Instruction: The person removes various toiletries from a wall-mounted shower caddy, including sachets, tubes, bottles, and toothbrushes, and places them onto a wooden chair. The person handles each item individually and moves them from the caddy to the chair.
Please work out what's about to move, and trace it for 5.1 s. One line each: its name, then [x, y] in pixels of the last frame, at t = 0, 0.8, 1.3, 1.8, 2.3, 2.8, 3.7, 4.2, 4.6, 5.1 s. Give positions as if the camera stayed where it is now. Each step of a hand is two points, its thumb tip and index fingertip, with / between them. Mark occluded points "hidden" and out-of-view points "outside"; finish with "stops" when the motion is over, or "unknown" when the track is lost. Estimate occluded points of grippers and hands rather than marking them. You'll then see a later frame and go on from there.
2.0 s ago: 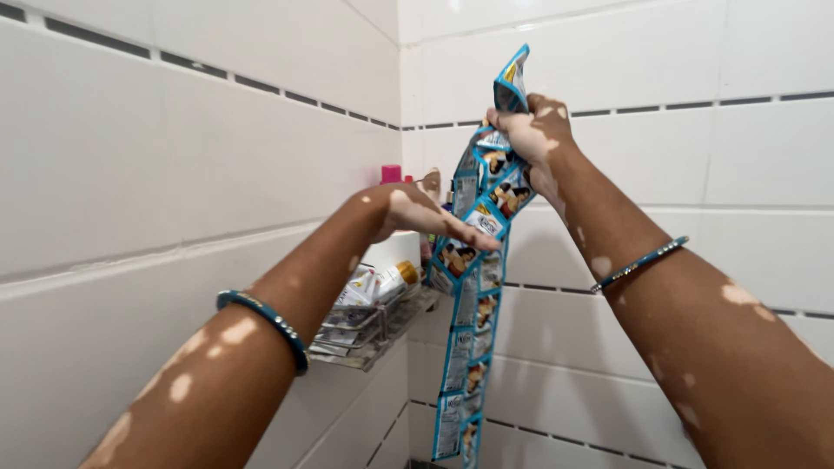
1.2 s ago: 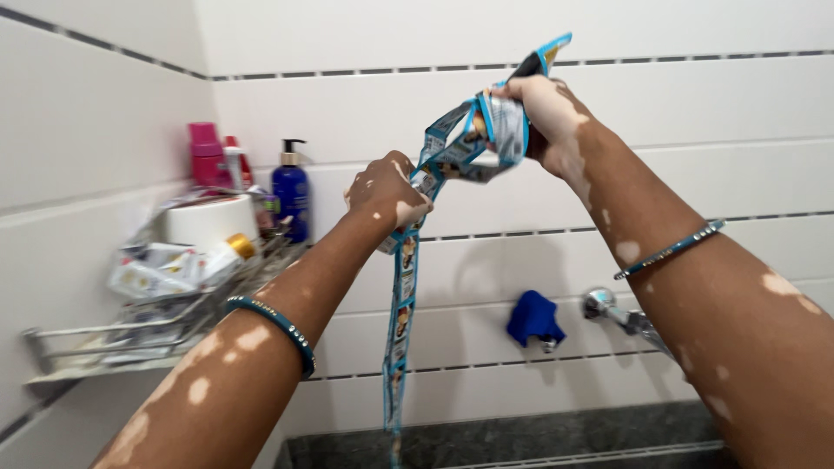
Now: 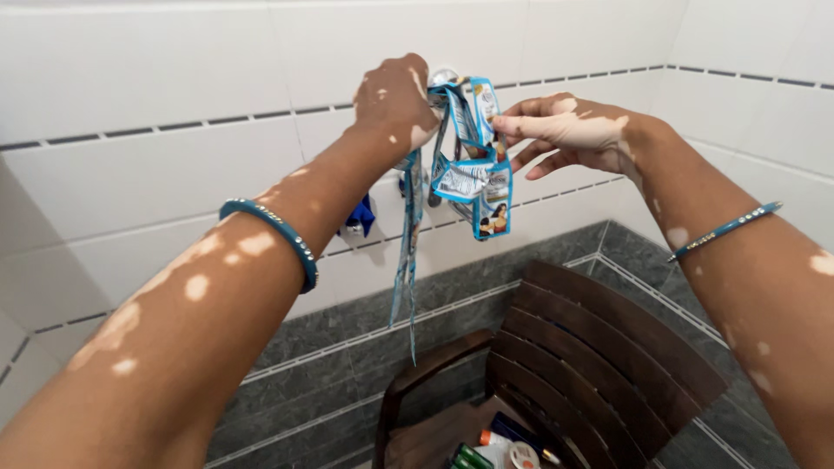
blue shampoo sachet strip: [456, 163] [561, 250] [561, 323] [542, 361] [529, 388] [526, 417] [519, 428] [538, 434] stops
left hand: [429, 110]/[418, 98] [544, 216]/[544, 208] [550, 307]/[543, 299] [525, 356]/[522, 349] [509, 385]/[515, 373] [511, 409]/[510, 402] [509, 420]/[509, 415] [517, 394]/[518, 392] [528, 357]/[530, 356] [517, 305]/[526, 300]
right hand: [499, 128]/[496, 131] [556, 266]/[543, 248] [551, 330]/[550, 315] [533, 369]/[534, 354] [527, 398]/[532, 384] [524, 425]/[543, 411] [525, 430]/[523, 422] [537, 397]/[533, 389] [542, 350]/[538, 343] [535, 285]/[528, 282]

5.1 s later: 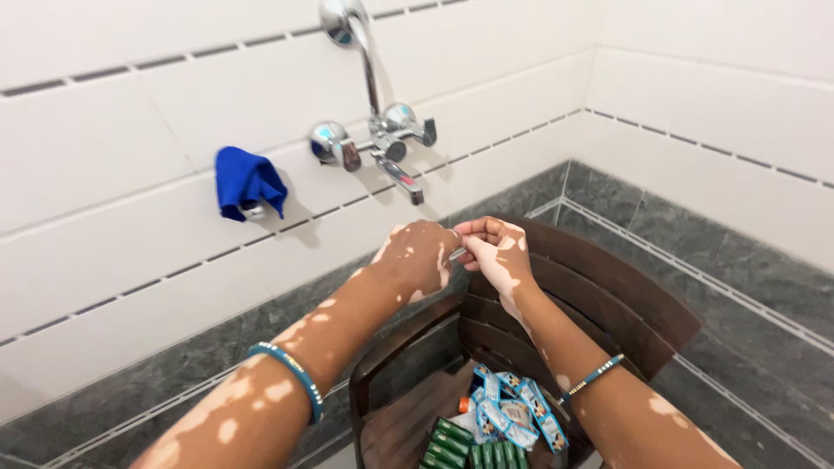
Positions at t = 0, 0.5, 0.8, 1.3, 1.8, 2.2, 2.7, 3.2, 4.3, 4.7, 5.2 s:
left hand: [442, 262]/[453, 255] [316, 167]/[337, 161] [171, 116]/[220, 107] outside unknown
right hand: [465, 236]/[458, 233] [353, 135]/[345, 134] [224, 68]/[215, 66] outside outside unknown

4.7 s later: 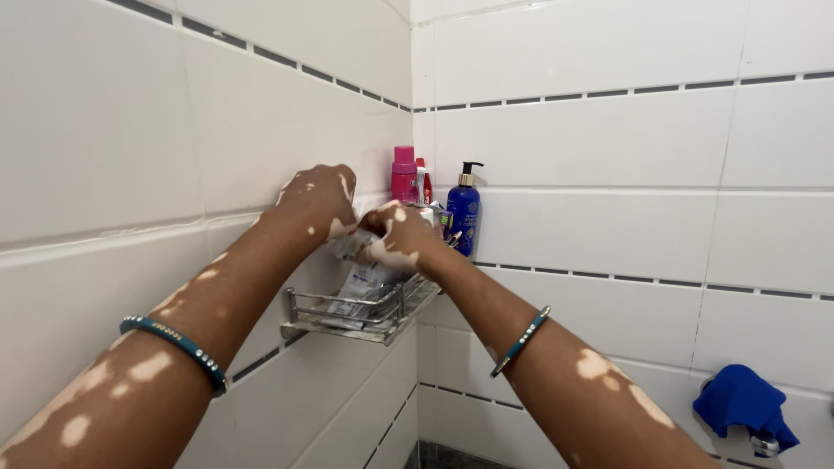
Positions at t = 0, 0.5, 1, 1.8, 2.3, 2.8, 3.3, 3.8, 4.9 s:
white and silver Dove sachet strip: [365, 261] [375, 241] [380, 236] [363, 179] [375, 172] [425, 208] [509, 187] [584, 185] [735, 205]
left hand: [346, 221]/[343, 200] [361, 217]/[345, 195] [373, 230]/[364, 200] [314, 126]/[307, 115] [345, 119]/[344, 104] [415, 185]/[388, 78] [543, 131]/[500, 97] [615, 114]/[612, 124] [781, 124]/[719, 161]
right hand: [360, 260]/[360, 234] [385, 215]/[388, 202] [387, 210]/[384, 193] [393, 263]/[406, 245] [398, 192]/[408, 151] [461, 113]/[444, 86] [526, 45]/[516, 41] [638, 28]/[634, 7] [760, 172]/[779, 125]

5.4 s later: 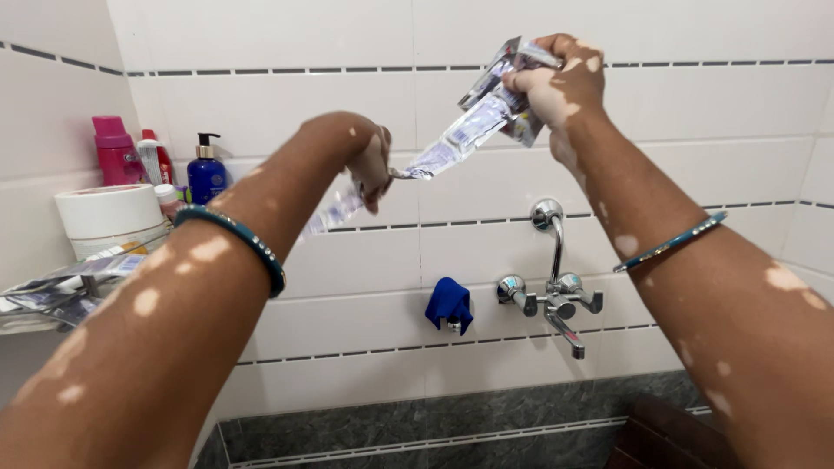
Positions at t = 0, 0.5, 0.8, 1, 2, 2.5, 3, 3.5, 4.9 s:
white and silver Dove sachet strip: [480, 120] [396, 129] [281, 122] [216, 99] [140, 12] [154, 46] [81, 195] [36, 246] [29, 235]
left hand: [383, 200]/[372, 178] [343, 74]/[335, 66] [295, 49]/[304, 50] [243, 21]/[261, 25] [62, 66]/[111, 122] [5, 138]/[6, 129] outside outside [10, 252]/[4, 235]
right hand: [509, 76]/[524, 56] [412, 107]/[415, 102] [291, 115]/[281, 55] [214, 72]/[204, 48] outside outside/[148, 4] [16, 158]/[32, 159] outside outside/[2, 209]

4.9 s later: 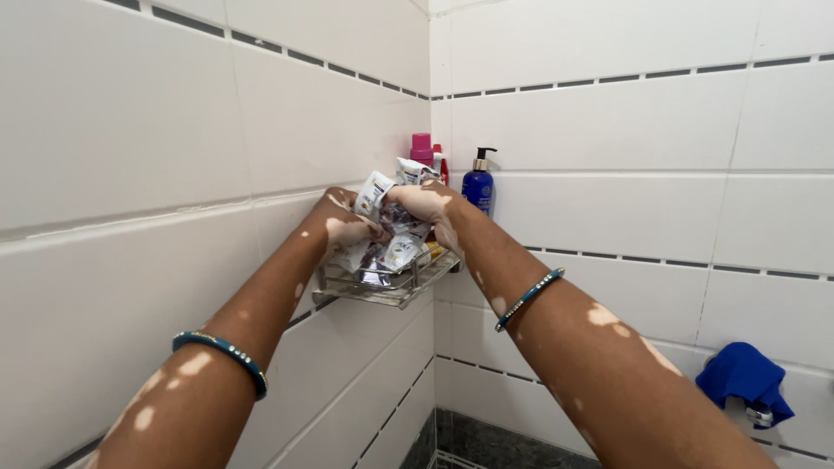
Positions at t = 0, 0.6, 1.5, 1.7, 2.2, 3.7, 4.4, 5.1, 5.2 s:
white and silver Dove sachet strip: [394, 224] [476, 172] outside outside outside outside outside outside outside
left hand: [384, 233]/[381, 222] [453, 168]/[449, 159] outside/[824, 289] outside outside outside outside outside outside
right hand: [387, 197]/[384, 206] [477, 157]/[467, 154] outside outside outside outside outside outside outside

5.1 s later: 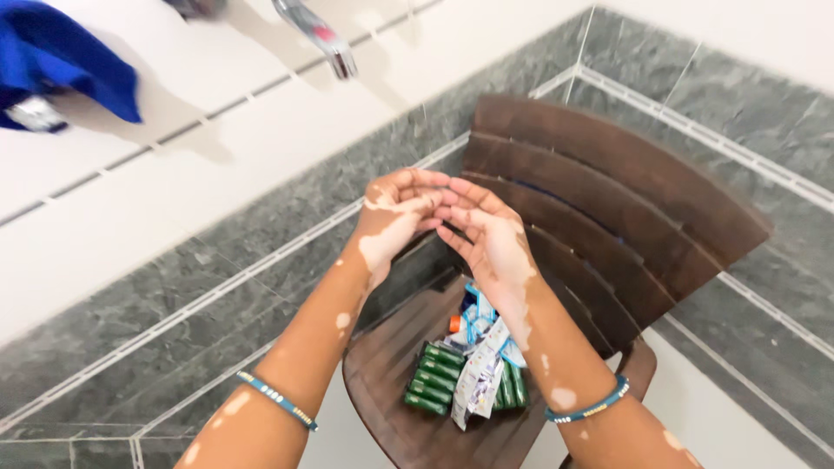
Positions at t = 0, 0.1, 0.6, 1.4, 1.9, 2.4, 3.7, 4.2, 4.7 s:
left hand: [437, 195]/[444, 185] [419, 158]/[427, 142] unknown
right hand: [464, 213]/[454, 185] [463, 179]/[454, 147] unknown

